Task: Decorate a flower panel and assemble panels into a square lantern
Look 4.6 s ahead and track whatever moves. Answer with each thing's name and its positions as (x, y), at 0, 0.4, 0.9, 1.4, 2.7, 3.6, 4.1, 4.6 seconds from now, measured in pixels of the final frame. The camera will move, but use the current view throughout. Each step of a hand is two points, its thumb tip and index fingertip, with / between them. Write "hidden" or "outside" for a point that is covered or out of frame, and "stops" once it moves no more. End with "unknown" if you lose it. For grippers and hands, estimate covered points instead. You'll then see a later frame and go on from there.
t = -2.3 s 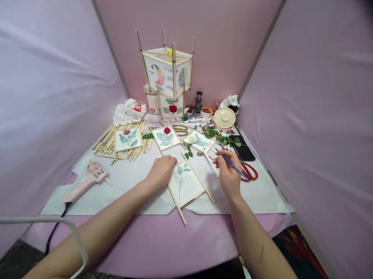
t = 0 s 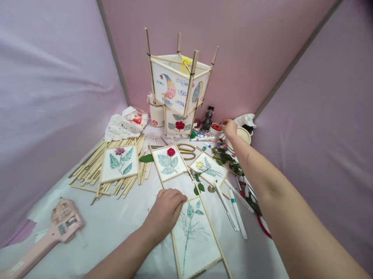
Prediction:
stick-framed panel with green stem drawing: (195, 236) (196, 235) (199, 242) (197, 241) (197, 236) (198, 242) stops
white marker with green tip: (238, 214) (238, 214) (252, 206) (229, 225) (236, 245) (216, 226) (213, 235) (213, 236)
white marker cap: (231, 194) (231, 194) (246, 192) (185, 209) (178, 206) (185, 199) stops
left hand: (184, 201)/(189, 202) (185, 202)/(188, 202) (187, 206)/(192, 195) (183, 214)/(179, 217) (176, 215)/(179, 212) (189, 209)/(190, 207) stops
right hand: (222, 125)/(221, 124) (234, 163)/(235, 166) (247, 210)/(245, 210) (226, 226)/(227, 228) (224, 237)/(225, 237) (208, 222)/(208, 224) (206, 230)/(209, 234) (206, 232)/(208, 237)

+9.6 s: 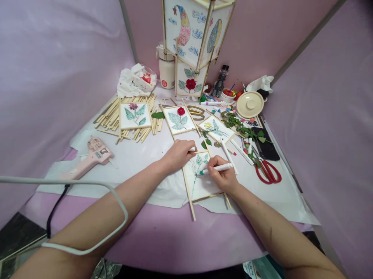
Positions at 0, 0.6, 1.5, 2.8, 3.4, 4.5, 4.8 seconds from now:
white marker with green tip: (216, 168) (215, 166) (213, 164) (216, 163) (221, 161) (213, 162) (213, 162)
right hand: (209, 167)/(210, 172) (208, 164)/(210, 169) (209, 162)/(211, 166) (210, 159)/(211, 164) (216, 157)/(215, 162) (208, 159)/(206, 163) (208, 160)/(207, 164)

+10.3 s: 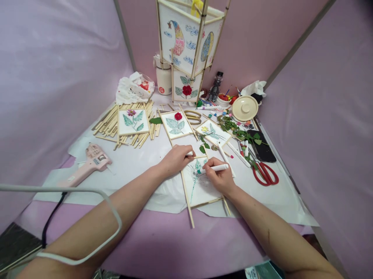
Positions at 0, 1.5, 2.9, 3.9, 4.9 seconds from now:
white marker with green tip: (212, 169) (212, 171) (217, 162) (205, 162) (208, 163)
right hand: (206, 167)/(206, 171) (207, 168)/(207, 174) (209, 161)/(210, 161) (199, 161)/(201, 165) (201, 163)/(204, 167)

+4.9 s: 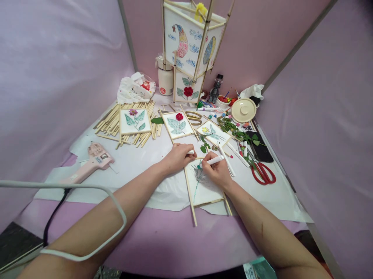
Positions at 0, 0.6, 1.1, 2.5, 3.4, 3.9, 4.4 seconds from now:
white marker with green tip: (210, 162) (211, 164) (209, 165) (209, 172) (209, 163) stops
right hand: (203, 162)/(205, 166) (204, 164)/(207, 168) (204, 166)/(206, 169) (204, 173)/(207, 176) (202, 163)/(203, 166) (202, 164)/(204, 167) (203, 165)/(206, 168)

